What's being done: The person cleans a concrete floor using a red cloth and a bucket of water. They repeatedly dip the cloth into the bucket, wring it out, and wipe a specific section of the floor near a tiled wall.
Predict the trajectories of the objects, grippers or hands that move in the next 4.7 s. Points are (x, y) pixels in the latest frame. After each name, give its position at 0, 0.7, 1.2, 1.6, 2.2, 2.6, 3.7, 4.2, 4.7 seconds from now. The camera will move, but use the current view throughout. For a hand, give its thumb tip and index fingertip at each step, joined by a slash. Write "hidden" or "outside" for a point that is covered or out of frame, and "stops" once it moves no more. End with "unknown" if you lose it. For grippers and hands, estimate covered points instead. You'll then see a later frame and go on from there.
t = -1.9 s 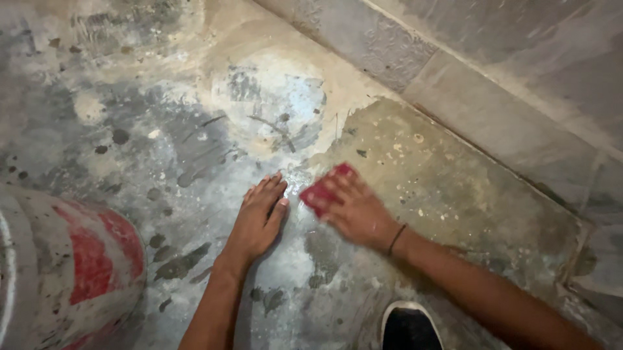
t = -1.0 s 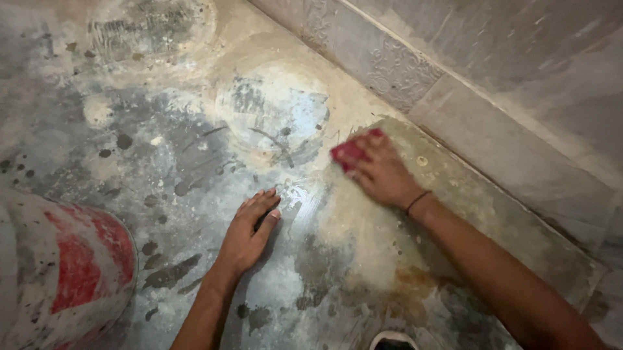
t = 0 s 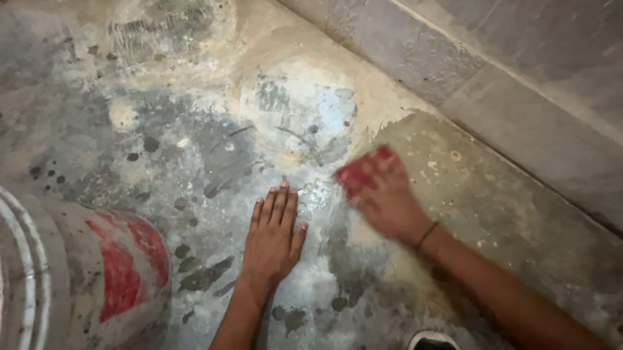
red cloth: (366, 171) (377, 167) (393, 131) (380, 192) (402, 135) (425, 142) (422, 113) (459, 139) (456, 155)
left hand: (303, 224)/(291, 191) (301, 224)/(288, 191) (301, 223)/(290, 190) (300, 220)/(288, 190) (322, 177)/(328, 129) (347, 208)/(335, 150) (350, 219)/(339, 139) stops
right hand: (354, 198)/(343, 175) (361, 189)/(354, 165) (376, 146)/(374, 126) (362, 216)/(358, 190) (380, 154)/(383, 129) (405, 171)/(404, 144) (413, 138)/(411, 124) (443, 158)/(442, 144) (438, 181)/(436, 162)

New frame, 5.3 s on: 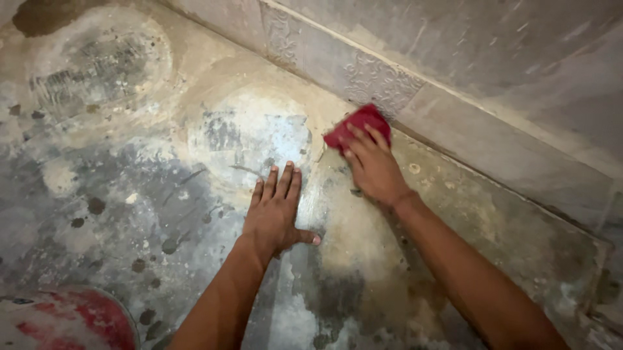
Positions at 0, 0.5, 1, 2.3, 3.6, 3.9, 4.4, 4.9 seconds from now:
red cloth: (358, 130) (356, 139) (363, 175) (338, 119) (329, 192) (315, 221) (314, 234) (331, 172)
left hand: (317, 245)/(294, 168) (315, 247)/(294, 170) (317, 248)/(294, 170) (316, 247)/(298, 172) (291, 237)/(268, 195) (274, 243)/(258, 212) (266, 245)/(256, 215) (265, 249)/(256, 217)
right hand: (348, 153)/(344, 140) (346, 163)/(341, 151) (352, 205)/(347, 187) (337, 149)/(328, 125) (311, 221)/(313, 182) (297, 249)/(296, 213) (291, 266)/(293, 225) (315, 191)/(310, 170)

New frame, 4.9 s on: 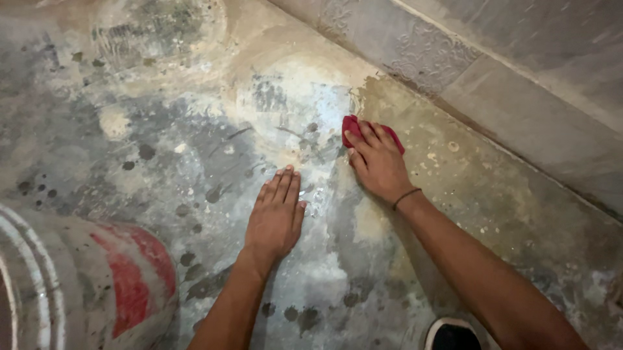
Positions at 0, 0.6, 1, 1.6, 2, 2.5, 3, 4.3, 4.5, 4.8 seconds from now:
red cloth: (370, 136) (361, 144) (340, 195) (345, 166) (340, 165) (322, 198) (355, 122) (348, 122) (356, 109) (330, 173)
left hand: (302, 203)/(294, 174) (300, 204)/(291, 175) (299, 201)/(292, 176) (291, 204)/(289, 177) (292, 204)/(287, 177) (291, 205)/(285, 177) (289, 207)/(287, 178) (288, 206)/(282, 176) (288, 205)/(282, 176) (292, 188)/(286, 161)
right hand: (353, 153)/(349, 134) (347, 159)/(341, 143) (327, 224)/(318, 199) (331, 188)/(323, 170) (328, 181)/(320, 159) (314, 226)/(301, 203) (336, 136)/(331, 121) (335, 137)/(328, 123) (338, 126)/(332, 110) (320, 196)/(310, 179)

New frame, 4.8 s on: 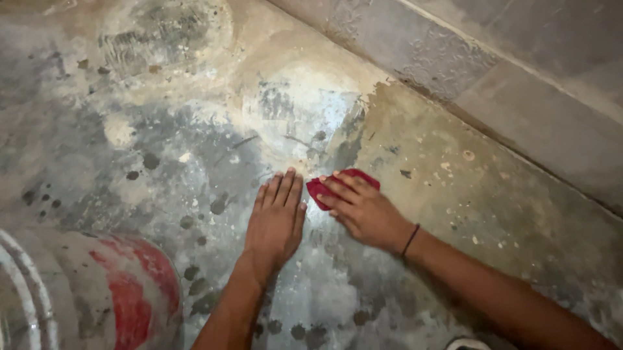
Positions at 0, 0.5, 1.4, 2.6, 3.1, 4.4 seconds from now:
red cloth: (341, 189) (368, 112) (357, 153) (369, 71) (419, 99) (366, 128)
left hand: (302, 204)/(296, 176) (303, 182)/(293, 154) (318, 174)/(302, 142) stops
right hand: (331, 212)/(320, 195) (354, 131)/(347, 114) (346, 174)/(337, 157) (355, 84)/(352, 67) (405, 111)/(404, 93) (358, 146)/(348, 123)

